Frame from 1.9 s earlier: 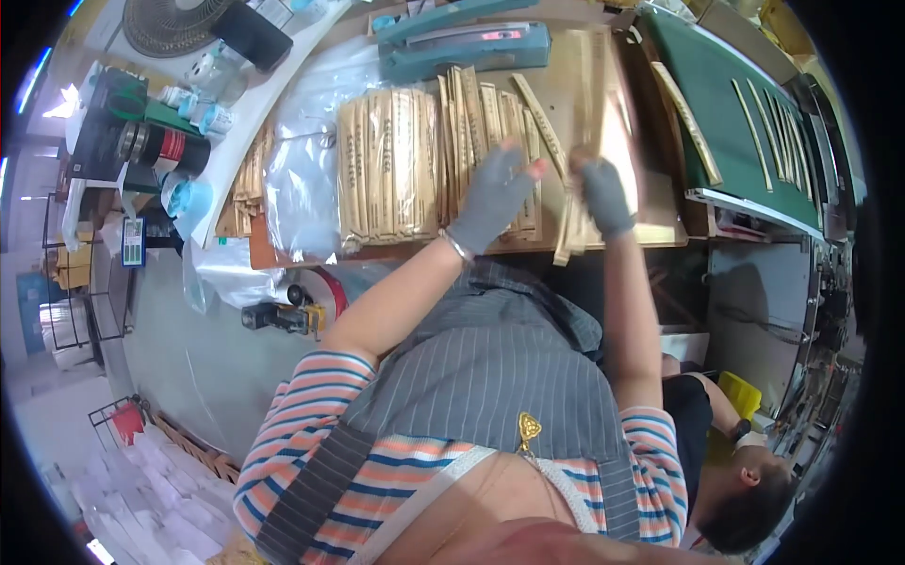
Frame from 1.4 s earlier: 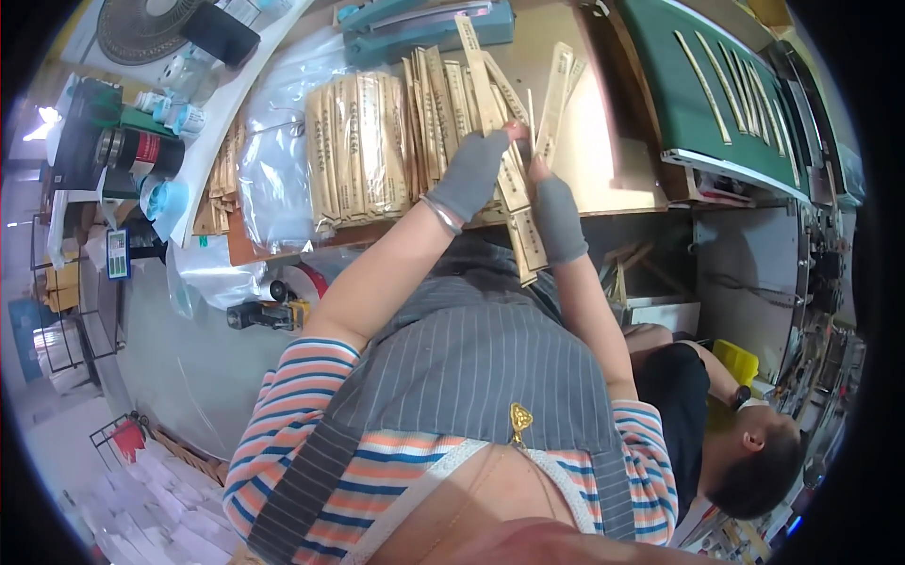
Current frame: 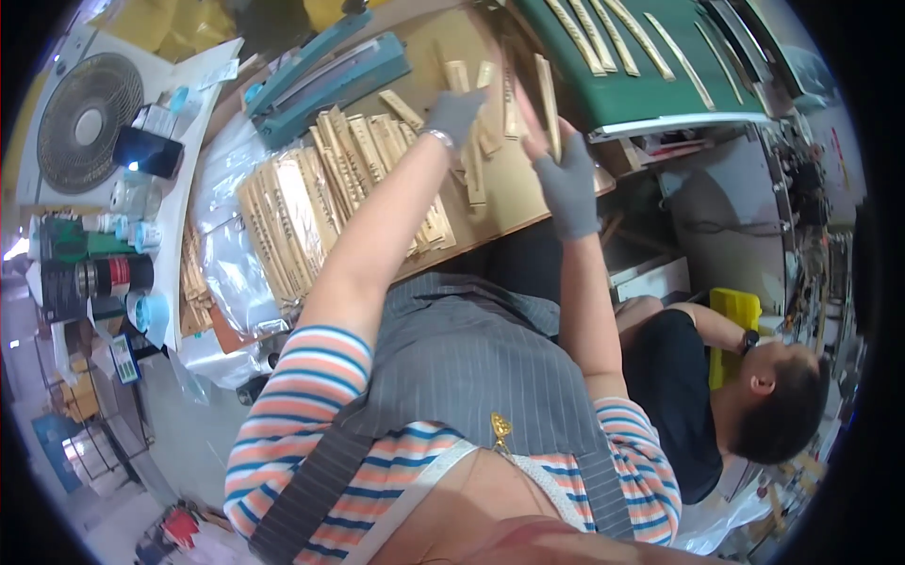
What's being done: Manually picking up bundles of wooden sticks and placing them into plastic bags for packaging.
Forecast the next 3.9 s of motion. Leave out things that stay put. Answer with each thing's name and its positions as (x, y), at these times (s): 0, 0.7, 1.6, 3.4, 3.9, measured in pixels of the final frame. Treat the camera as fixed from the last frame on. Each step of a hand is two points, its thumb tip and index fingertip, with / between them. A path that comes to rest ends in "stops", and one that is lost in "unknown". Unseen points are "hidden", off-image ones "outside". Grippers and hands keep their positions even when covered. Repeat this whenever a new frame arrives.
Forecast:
plastic-wrapped pack of chopsticks: (293, 226) (293, 226) (293, 226) (302, 220) (365, 330)
handful of paper-sleeved chopsticks: (474, 130) (484, 101) stops
bare wooden chopstick: (546, 106) (523, 110) (385, 214) hidden hidden
bare wooden chopstick: (552, 106) (529, 110) (389, 213) hidden hidden
left hand: (486, 92)/(476, 102) (447, 139)/(430, 109) (388, 280)/(404, 286) (280, 254)/(290, 253) (329, 343)/(297, 333)
right hand: (530, 141)/(553, 125) (533, 151)/(523, 158) (382, 175)/(377, 188) (296, 201)/(329, 178) (340, 289)/(345, 273)

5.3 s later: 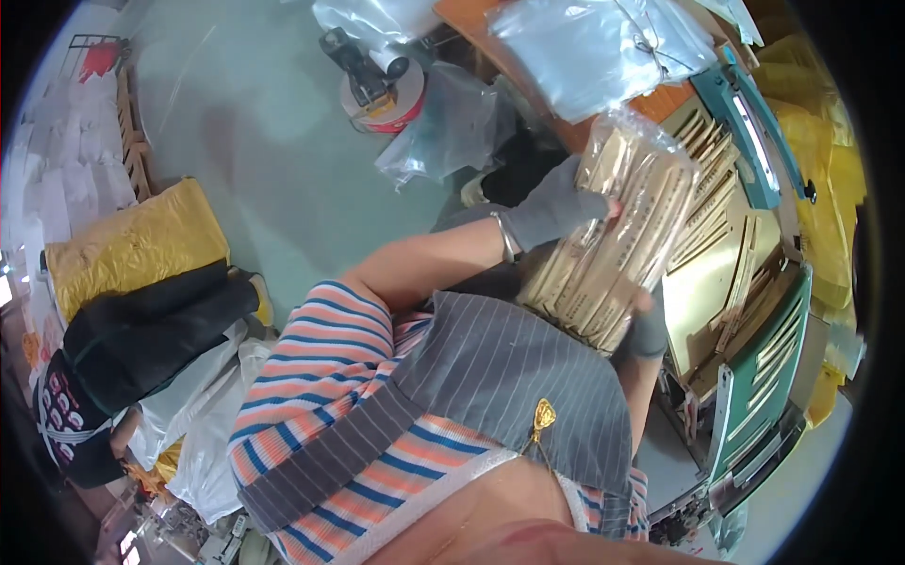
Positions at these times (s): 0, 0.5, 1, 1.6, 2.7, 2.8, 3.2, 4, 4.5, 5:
plastic-wrapped pack of chopsticks: (611, 237) (622, 236) (544, 164) (381, 111) hidden hidden (394, 189) hidden hidden hidden
large clear plastic bag: (450, 127) (446, 120) (436, 120) (324, 164) (519, 380) (472, 224) (383, 179) (409, 138) (529, 114) (529, 114)
bare wooden chopstick: hidden hidden hidden hidden hidden hidden hidden (689, 233) (689, 233) (694, 257)
bare wooden chopstick: hidden hidden hidden hidden hidden hidden hidden (701, 248) (701, 248) (694, 267)
left hand: (614, 207)/(614, 172) (504, 123)/(468, 115) (394, 104)/(395, 104) (608, 276)/(616, 242) outside (570, 390)/(589, 370) (372, 114)/(315, 56) (333, 72)/(325, 64) (293, 35)/(280, 34) (668, 213)/(679, 194)
right hand: (640, 294)/(636, 244) (625, 308)/(629, 277) (587, 200)/(585, 173) (507, 136)/(480, 134) (435, 195)/(428, 172) (433, 195)/(426, 173) (422, 232)/(412, 218) (469, 143)/(463, 143) (713, 230)/(712, 241) (692, 258)/(690, 261)

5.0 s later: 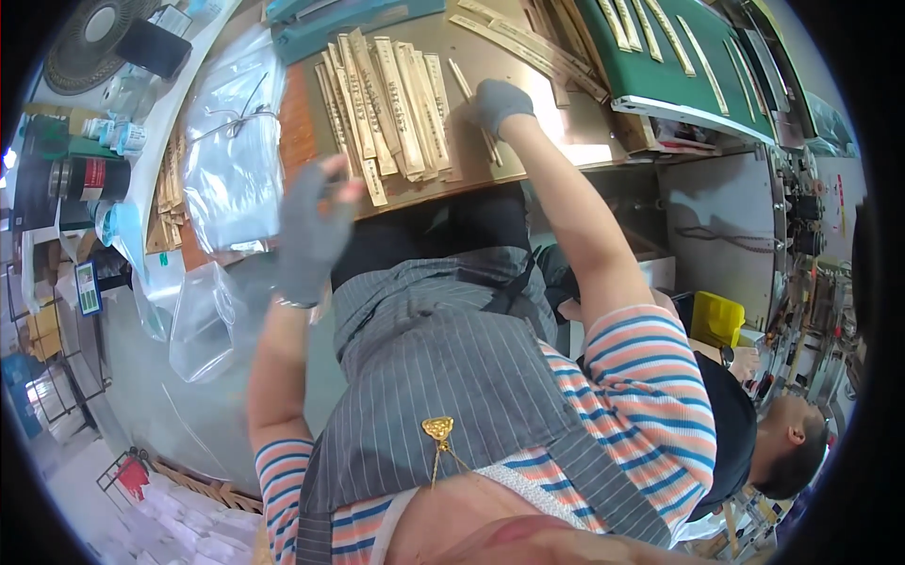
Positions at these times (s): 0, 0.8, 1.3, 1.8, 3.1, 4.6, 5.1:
handful of paper-sleeved chopsticks: (523, 45) (523, 45) (523, 45) (523, 45) (500, 31) outside outside
bare wooden chopstick: (472, 109) (487, 143) (511, 97) hidden hidden hidden hidden
bare wooden chopstick: (479, 116) (537, 145) (568, 166) (599, 149) hidden hidden hidden
left hand: (351, 187)/(339, 164) (512, 173)/(523, 183) (515, 146)/(516, 155) (552, 136)/(539, 141) (348, 115)/(310, 103) outside outside
right hand: (475, 110)/(484, 108) (522, 153)/(517, 162) (560, 168)/(552, 173) (586, 148)/(579, 141) (525, 43)/(566, 26) unknown

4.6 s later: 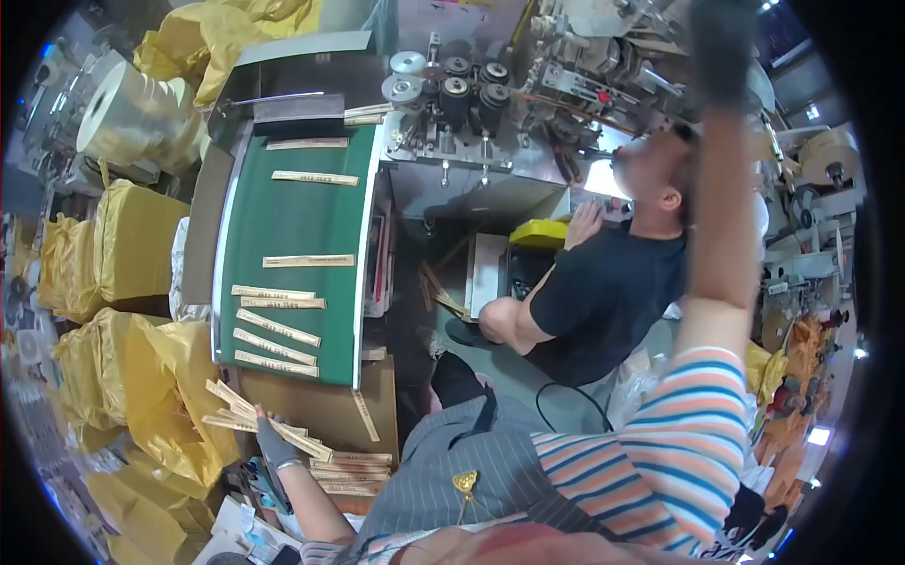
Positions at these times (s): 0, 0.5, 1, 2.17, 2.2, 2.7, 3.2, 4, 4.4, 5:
handful of paper-sleeved chopsticks: (264, 422) (264, 432) (270, 404) (282, 434) (285, 435) (305, 461) (306, 467) (321, 459) (311, 448) (297, 437)
loose batch of paper-sleeved chopsticks: (277, 326) (277, 326) (277, 326) (277, 326) (277, 326) (277, 326) (277, 326) (277, 326) (283, 327) (281, 395)
small bunch of paper-sleeved chopsticks: (368, 113) (368, 113) (368, 113) (368, 113) (368, 113) (368, 113) (368, 113) (294, 181) (283, 322) hidden
left hand: (256, 407)/(268, 416) (258, 417)/(263, 426) (269, 395)/(273, 403) (287, 429)/(280, 430) (288, 430)/(281, 432) (310, 458)/(313, 462) (316, 468)/(315, 468) (328, 462)/(331, 465) (320, 444)/(323, 449) (322, 428)/(325, 434)
right hand: outside outside (462, 156)/(484, 132) (386, 85)/(408, 74) (382, 80)/(403, 66) (355, 138)/(380, 112) (391, 51)/(388, 54) (302, 203)/(309, 169) (284, 360)/(278, 304) (308, 391)/(299, 381)

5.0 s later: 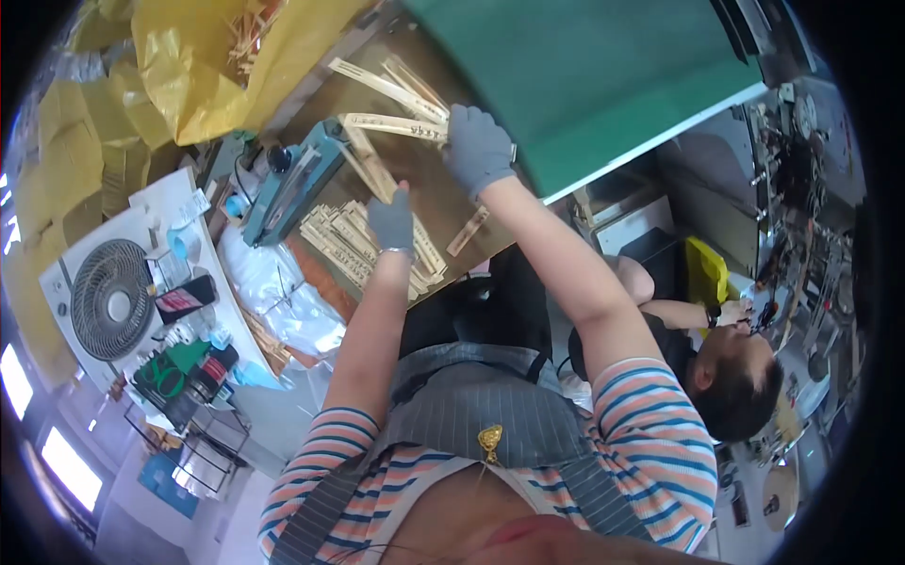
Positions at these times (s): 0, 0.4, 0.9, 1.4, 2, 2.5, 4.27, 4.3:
handful of paper-sleeved chopsticks: (376, 172) (396, 161) (403, 156) (174, 93) hidden hidden hidden hidden
loose batch of paper-sleeved chopsticks: (417, 110) (436, 160) (409, 158) (173, 99) hidden hidden hidden hidden
left hand: (401, 185)/(387, 190) (426, 166)/(418, 177) (426, 156)/(417, 172) (207, 81)/(205, 60) (401, 191)/(368, 157) (335, 308)/(311, 310) (351, 293)/(336, 285) (351, 293)/(336, 285)
right hand: (451, 138)/(458, 119) (430, 204)/(442, 189) (423, 176)/(427, 168) (489, 184)/(504, 158) (464, 175)/(475, 142) (469, 172)/(488, 144) (467, 190)/(486, 162) (467, 191)/(487, 162)

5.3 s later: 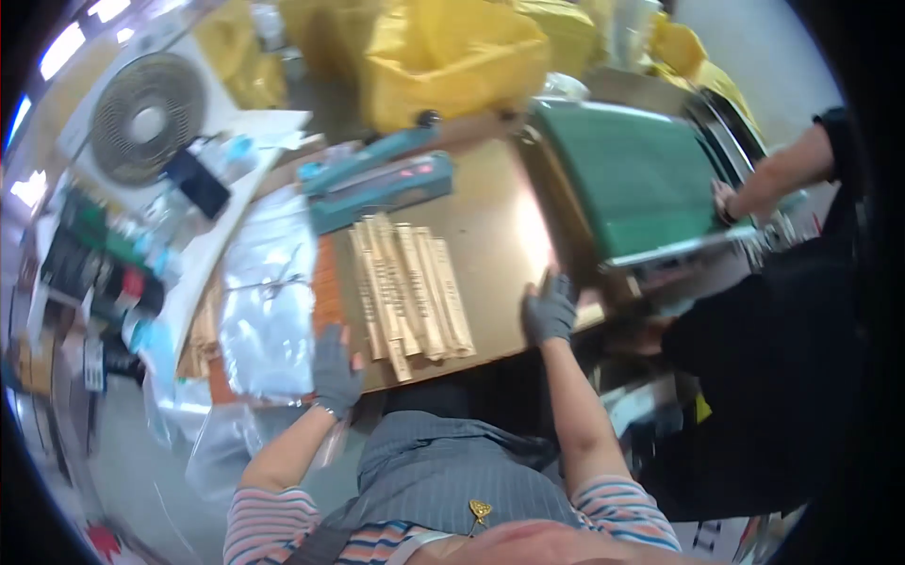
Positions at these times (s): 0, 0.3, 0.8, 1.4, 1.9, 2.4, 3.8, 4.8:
left hand: (353, 359)/(342, 329) (352, 362)/(336, 335) (352, 351)/(336, 328) (362, 297)/(342, 283) (364, 297)/(342, 282) stops

